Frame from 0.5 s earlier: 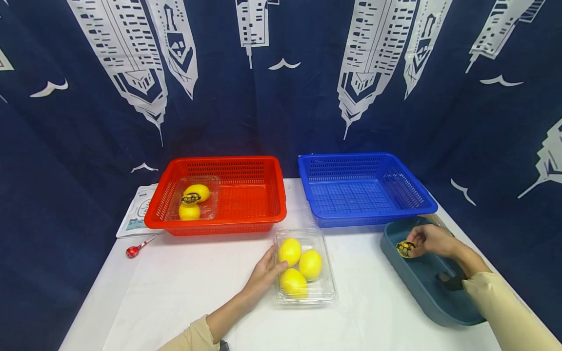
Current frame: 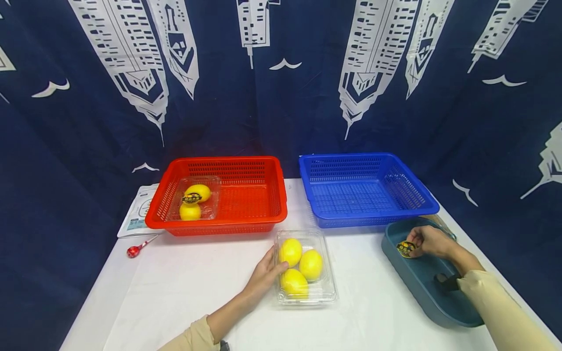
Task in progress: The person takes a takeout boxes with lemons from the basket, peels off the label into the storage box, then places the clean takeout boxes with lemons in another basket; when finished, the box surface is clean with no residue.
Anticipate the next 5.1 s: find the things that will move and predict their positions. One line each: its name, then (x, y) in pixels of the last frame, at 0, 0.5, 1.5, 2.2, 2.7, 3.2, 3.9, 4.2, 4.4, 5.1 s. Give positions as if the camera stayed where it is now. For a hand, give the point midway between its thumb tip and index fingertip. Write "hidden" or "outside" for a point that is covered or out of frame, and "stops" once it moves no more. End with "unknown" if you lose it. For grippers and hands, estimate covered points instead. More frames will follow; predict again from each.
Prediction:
right hand: (415, 251) (415, 251) (415, 244) (394, 236) (350, 248) (336, 252) (326, 256) (327, 259) stops

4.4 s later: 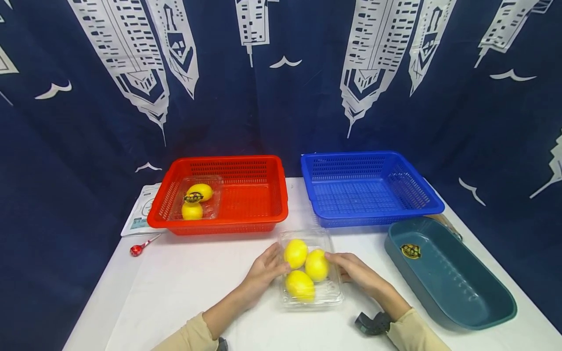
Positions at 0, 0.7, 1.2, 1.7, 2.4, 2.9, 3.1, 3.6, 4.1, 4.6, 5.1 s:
clear plastic box with three lemons: (310, 268) (313, 270) (314, 270) (315, 272) (322, 273) (330, 275) (341, 276) (368, 257) (373, 203) (371, 182) (371, 175)
left hand: (289, 252) (319, 211) (326, 194) stops
right hand: (330, 260) (332, 260) (333, 261) (334, 261) (342, 264) (352, 267) (361, 265) (385, 239) (394, 192) (390, 172) (391, 166)

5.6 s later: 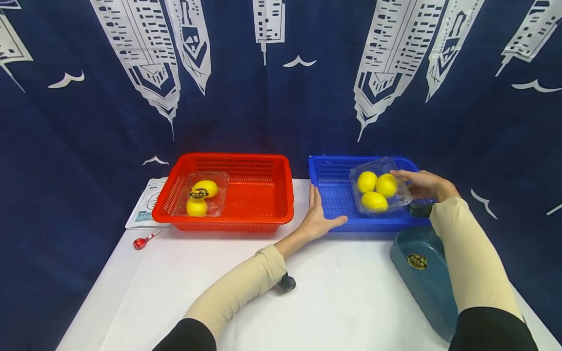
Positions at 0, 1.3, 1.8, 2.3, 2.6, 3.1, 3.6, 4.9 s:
clear plastic box with three lemons: (380, 187) (386, 194) stops
right hand: (402, 175) (411, 186) unknown

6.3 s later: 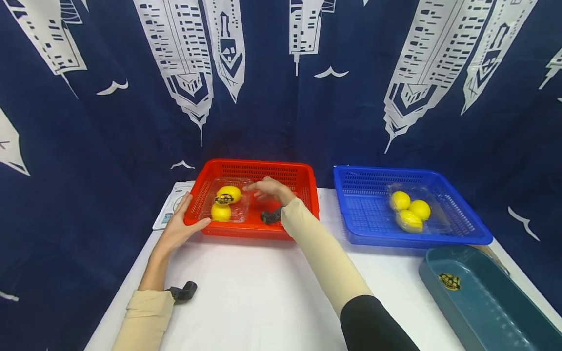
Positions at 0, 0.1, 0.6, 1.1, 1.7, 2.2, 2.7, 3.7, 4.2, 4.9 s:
clear plastic box with two lemons: (227, 200) (228, 200) (226, 200) (227, 198) (226, 197) (232, 184) (247, 185) (303, 221) (321, 262) (328, 287)
black and yellow sticker label: (224, 199) (224, 199) (224, 198) (222, 195) (220, 195) (227, 178) (243, 178) (300, 218) (318, 261) (324, 288)
right hand: (253, 190) (253, 191) (248, 199) (247, 195) (245, 189) (253, 173) (272, 172) (334, 214) (349, 255) (354, 278)

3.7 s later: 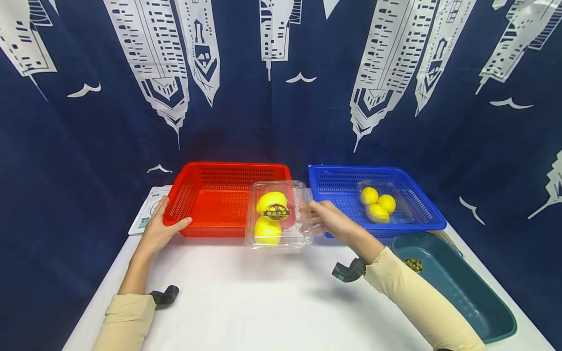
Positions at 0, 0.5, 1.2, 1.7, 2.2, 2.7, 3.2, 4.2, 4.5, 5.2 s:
clear plastic box with two lemons: (278, 215) (296, 253) (304, 277) (311, 277) stops
black and yellow sticker label: (276, 213) (294, 251) (301, 278) (307, 277) stops
left hand: (183, 206) (184, 206) (183, 206) (183, 206) (184, 207) (183, 206) (199, 205) (290, 255) stops
right hand: (307, 208) (322, 244) (328, 266) (333, 268) (334, 268) (333, 266) (333, 267) (334, 266) (334, 266) (338, 261)

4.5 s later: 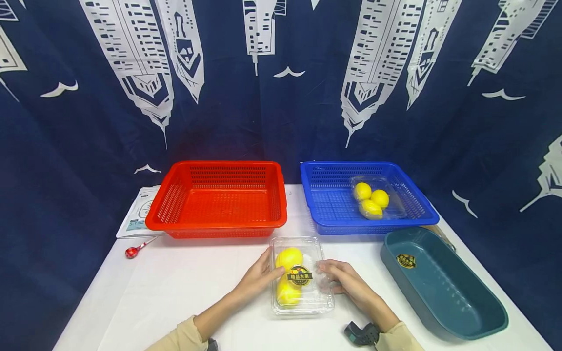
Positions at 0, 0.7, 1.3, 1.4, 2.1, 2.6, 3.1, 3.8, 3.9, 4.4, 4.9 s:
right hand: (326, 264) (330, 260) (306, 268) stops

